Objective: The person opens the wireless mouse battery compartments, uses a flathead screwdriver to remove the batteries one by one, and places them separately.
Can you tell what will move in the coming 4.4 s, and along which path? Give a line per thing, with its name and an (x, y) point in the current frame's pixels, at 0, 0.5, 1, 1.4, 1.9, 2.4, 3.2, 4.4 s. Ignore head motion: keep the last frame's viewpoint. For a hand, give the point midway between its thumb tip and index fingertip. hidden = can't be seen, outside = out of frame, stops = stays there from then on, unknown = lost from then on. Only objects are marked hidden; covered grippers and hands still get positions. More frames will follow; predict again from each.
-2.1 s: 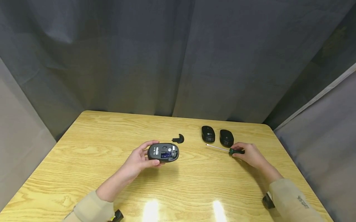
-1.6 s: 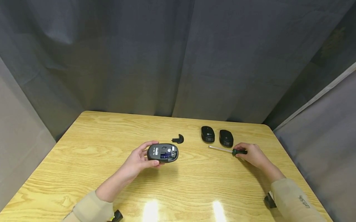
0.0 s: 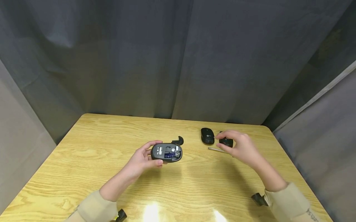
black wireless mouse: (167, 152) (168, 152) (169, 153) (170, 153) (171, 153) (168, 151) (158, 141) (157, 138)
blue battery: (171, 155) (173, 154) (174, 155) (175, 156) (175, 156) (178, 153) (191, 141) (192, 140)
left hand: (168, 151) (169, 150) (171, 151) (173, 151) (173, 152) (170, 149) (160, 140) (160, 136)
right hand: (220, 142) (204, 146) (190, 151) (186, 155) (186, 156) (190, 152) (202, 141) (201, 139)

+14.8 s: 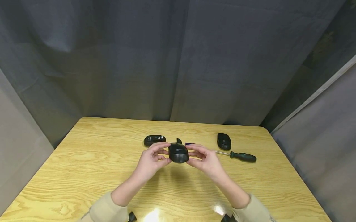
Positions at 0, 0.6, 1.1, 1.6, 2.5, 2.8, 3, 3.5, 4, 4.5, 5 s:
black wireless mouse: (179, 153) (177, 152) (178, 154) (178, 157) (177, 159) (178, 160) (178, 161) (178, 165) stops
black battery cover: hidden hidden (179, 145) (180, 146) (182, 149) (183, 151) (185, 153) (188, 162) (188, 167) stops
left hand: (176, 152) (176, 153) (176, 152) (176, 151) (177, 153) (177, 154) (177, 155) (179, 157) (180, 157) (182, 162) (181, 165)
right hand: (191, 153) (190, 153) (190, 154) (191, 152) (191, 153) (191, 154) (191, 154) (189, 158) stops

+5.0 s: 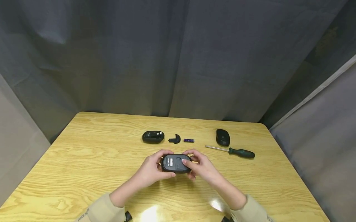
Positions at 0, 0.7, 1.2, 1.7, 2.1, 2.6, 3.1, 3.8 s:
black wireless mouse: (176, 163) (176, 165) (176, 165) (175, 164) (174, 163) (171, 163) (168, 163) (161, 163)
black battery cover: (186, 165) (187, 166) (187, 167) (187, 165) (186, 164) (186, 166) (188, 162) (189, 156)
left hand: (180, 162) (180, 165) (180, 165) (179, 165) (177, 162) (175, 162) (172, 162) (164, 162)
right hand: (187, 157) (184, 162) (185, 162) (184, 161) (185, 157) (189, 159) (192, 155) (194, 147)

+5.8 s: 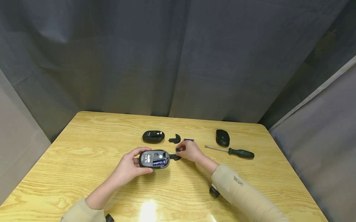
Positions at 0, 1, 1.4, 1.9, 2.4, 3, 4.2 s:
black wireless mouse: (154, 159) (154, 157) (153, 156) (151, 154) stops
right hand: (182, 150) (193, 144) (205, 139) (219, 140) (230, 143) (235, 147) (235, 151)

